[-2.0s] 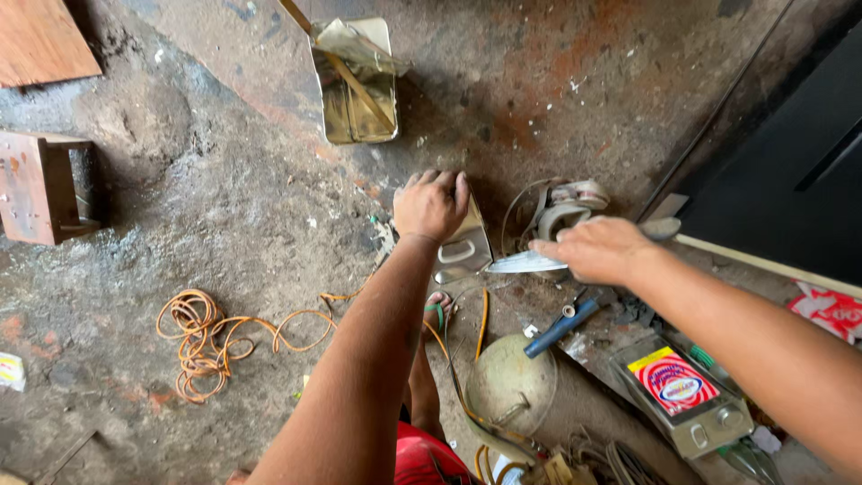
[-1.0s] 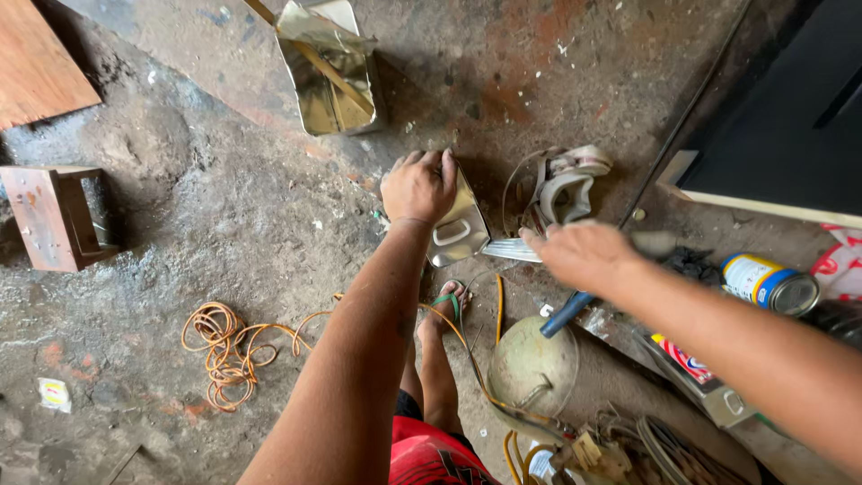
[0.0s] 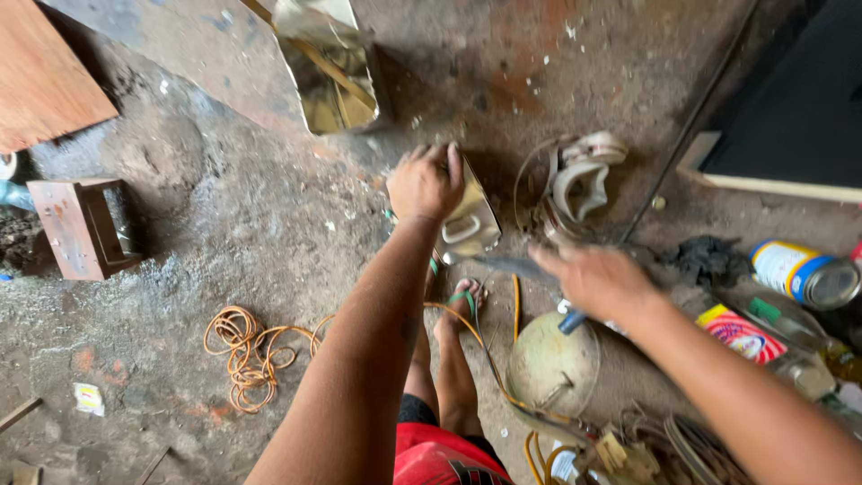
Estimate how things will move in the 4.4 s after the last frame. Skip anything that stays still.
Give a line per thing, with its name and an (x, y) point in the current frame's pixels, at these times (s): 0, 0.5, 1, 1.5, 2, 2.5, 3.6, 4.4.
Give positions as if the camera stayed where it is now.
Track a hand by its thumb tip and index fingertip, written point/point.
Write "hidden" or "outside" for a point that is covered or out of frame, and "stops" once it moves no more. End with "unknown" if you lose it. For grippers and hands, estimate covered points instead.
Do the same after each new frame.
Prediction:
rectangular metal tin with handle and cap: (459, 218) (455, 190) (476, 197) (497, 214) (498, 215) (498, 210) stops
large knife with grey handle: (541, 267) (566, 340) (563, 320) (598, 262) (596, 265) (602, 224) stops
left hand: (453, 146)/(449, 147) (400, 158)/(402, 156) (459, 235)/(436, 190) (485, 255)/(499, 177) (496, 225)/(495, 171) (498, 222)/(494, 167) (497, 221)/(494, 169) (490, 218)/(489, 168)
right hand: (576, 272)/(536, 244) (564, 369)/(577, 322) (552, 349)/(584, 299) (624, 292)/(601, 239) (637, 297)/(597, 246) (611, 216)/(586, 215) (622, 228)/(619, 228) (618, 229)/(583, 225)

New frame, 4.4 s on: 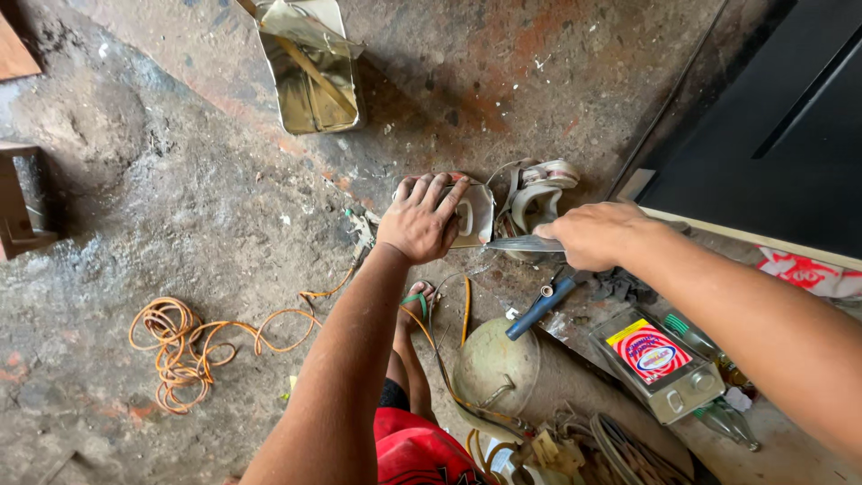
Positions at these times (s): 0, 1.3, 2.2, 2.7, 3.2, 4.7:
rectangular metal tin with handle and cap: (462, 214) (464, 216) (452, 223) (449, 226) (443, 220) (448, 213)
large knife with grey handle: (552, 242) (550, 256) (543, 258) (536, 259) (526, 257) (516, 246)
right hand: (568, 243)/(537, 237) (570, 266)/(533, 246) (552, 268)/(572, 270) (558, 270)/(571, 272) (553, 260)/(554, 263) (534, 255)/(539, 253)

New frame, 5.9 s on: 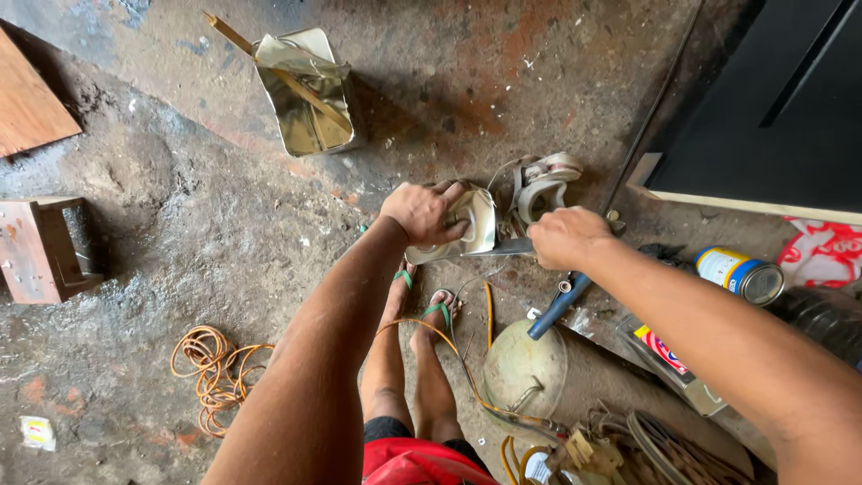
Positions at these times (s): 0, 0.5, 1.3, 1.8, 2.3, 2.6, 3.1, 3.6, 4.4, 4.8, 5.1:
rectangular metal tin with handle and cap: (461, 221) (466, 230) (423, 188) (445, 180) (438, 175) stops
large knife with grey handle: (528, 245) (531, 254) (513, 283) (534, 300) (489, 246) (471, 266) (392, 74) (418, 107) (451, 122) (455, 102) (466, 119)
claw hammer with blue handle: (571, 294) (571, 294) (571, 294) (571, 294) (571, 294) (571, 294) (562, 268) (577, 269) (605, 223) (592, 213) (573, 183)
left hand: (465, 226)/(461, 181) (468, 236)/(463, 197) (394, 209)/(369, 197) (460, 184)/(461, 146) (454, 201)/(462, 158) (452, 240)/(480, 229) (439, 99)/(449, 90) (434, 112)/(446, 102) (446, 130)/(466, 110) (452, 126)/(449, 116) (459, 131)/(465, 115)
right hand: (548, 246)/(550, 247) (552, 254)/(553, 253) (506, 316)/(534, 279) (550, 296)/(537, 260) (510, 271)/(493, 236) (539, 273)/(511, 239) (544, 265)/(572, 266) (564, 268)/(574, 266) (568, 255)/(596, 221) (572, 247)/(615, 199) (517, 215)/(559, 177)

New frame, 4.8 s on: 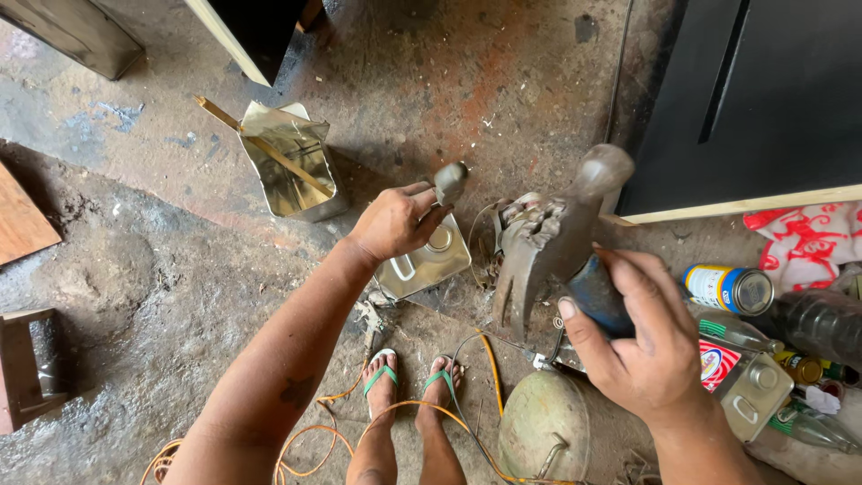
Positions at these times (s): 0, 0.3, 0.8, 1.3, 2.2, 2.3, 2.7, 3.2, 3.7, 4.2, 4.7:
rectangular metal tin with handle and cap: (426, 255) (426, 255) (426, 255) (426, 255) (426, 255) (426, 255) (426, 255) (426, 255) (426, 255) (426, 255) (408, 274)
large knife with grey handle: (443, 191) (454, 204) (444, 219) (452, 205) (455, 212) (456, 225) (448, 237) (448, 239) (407, 276) (410, 276) (475, 267)
claw hammer with blue handle: (579, 267) (557, 244) (522, 196) (644, 225) (646, 275) (549, 270) (555, 304) (531, 272) (579, 350) (542, 367) (542, 367)
left hand: (443, 211)/(440, 203) (449, 214)/(453, 201) (438, 224)/(453, 202) (438, 219)/(439, 213) (440, 227)/(451, 208) (439, 227)/(452, 210) (442, 242)/(453, 220) (443, 245)/(456, 227) (423, 264)/(437, 238) (401, 284)/(358, 253) (395, 284)/(367, 258)
right hand: (567, 299)/(596, 253) (513, 277)/(545, 241) (492, 229)/(519, 205) (589, 257)/(625, 222) (583, 299)/(624, 263) (548, 298)/(574, 264) (545, 328)/(560, 317) (536, 310)/(554, 269) (562, 353)/(570, 360) (572, 290)/(590, 275) (466, 272)/(459, 258)

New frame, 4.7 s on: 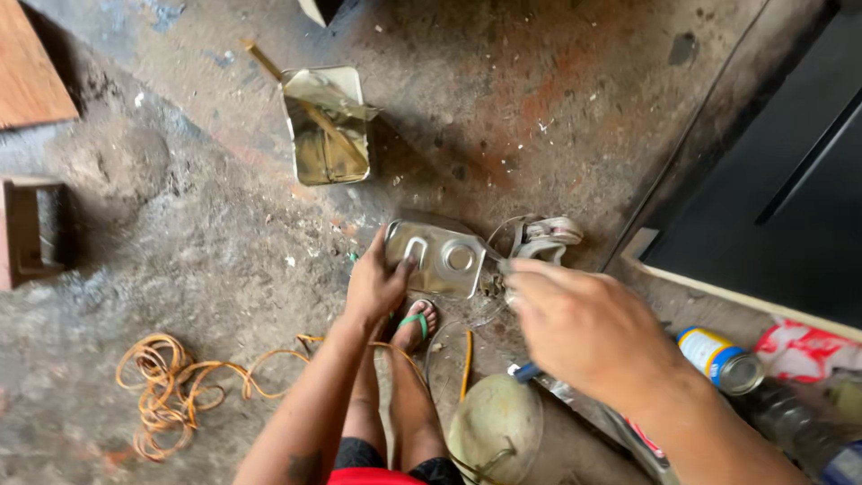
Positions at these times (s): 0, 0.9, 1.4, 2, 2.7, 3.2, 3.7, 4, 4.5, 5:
large knife with grey handle: (502, 264) (530, 291) (532, 299) (526, 292) (510, 301) (497, 296) (477, 293) (464, 271) (469, 274) (479, 277)
left hand: (412, 258)/(388, 222) (444, 193)/(418, 205) (432, 199)/(419, 215) (434, 201)/(419, 213) (428, 206)/(416, 218) (417, 214)/(410, 222) (411, 215)/(405, 218) (409, 211)/(406, 215) (415, 206)/(403, 202) (440, 247)/(413, 199)
right hand: (514, 297)/(507, 277) (535, 322)/(541, 306) (534, 324)/(539, 319) (537, 317)/(537, 310) (530, 329)/(528, 313) (518, 315)/(514, 304) (506, 312)/(501, 305) (491, 294)/(489, 290) (490, 288)/(496, 285) (504, 293)/(517, 309)

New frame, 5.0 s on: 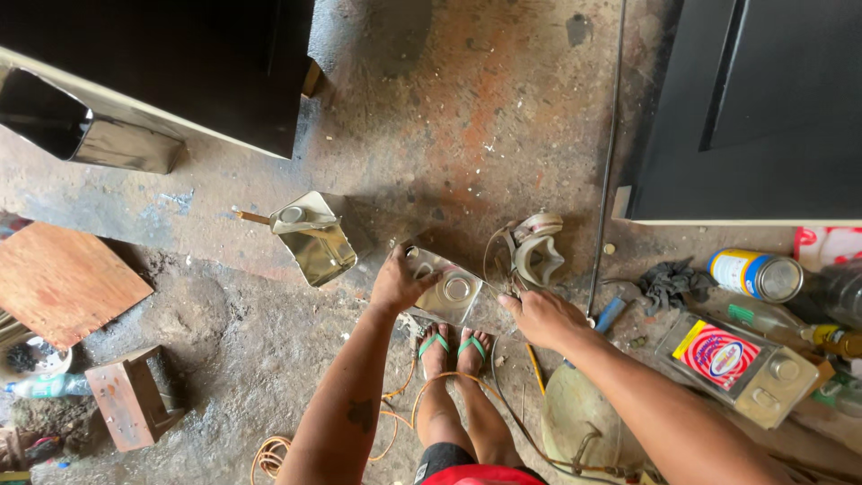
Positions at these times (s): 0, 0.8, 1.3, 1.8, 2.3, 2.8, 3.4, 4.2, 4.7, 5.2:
rectangular metal tin with handle and cap: (440, 286) (441, 302) (439, 286) (433, 289) (420, 284) (413, 259) stops
large knife with grey handle: (500, 292) (496, 310) (514, 281) (563, 377) (537, 368) (492, 291) (430, 278) (468, 270) (479, 274) (483, 283)
claw hammer with blue handle: (613, 310) (613, 310) (613, 310) (613, 310) (613, 310) (613, 310) (613, 310) (617, 339) (537, 321) (564, 359)
left hand: (441, 279)/(409, 248) (441, 287)/(413, 251) (442, 285)/(415, 244) (409, 263)/(393, 252) (448, 317)/(460, 257) (462, 286)/(456, 264) (452, 275)/(452, 267) (457, 276)/(458, 260) (462, 280)/(464, 269) (455, 281)/(457, 270)
right hand: (505, 300)/(528, 311) (499, 315)/(517, 320) (535, 322)/(542, 324) (564, 390)/(569, 378) (557, 409)/(563, 379) (539, 321)/(526, 302) (613, 291)/(615, 284) (609, 325)/(610, 333) (562, 361)/(571, 307) (555, 369)/(573, 313)

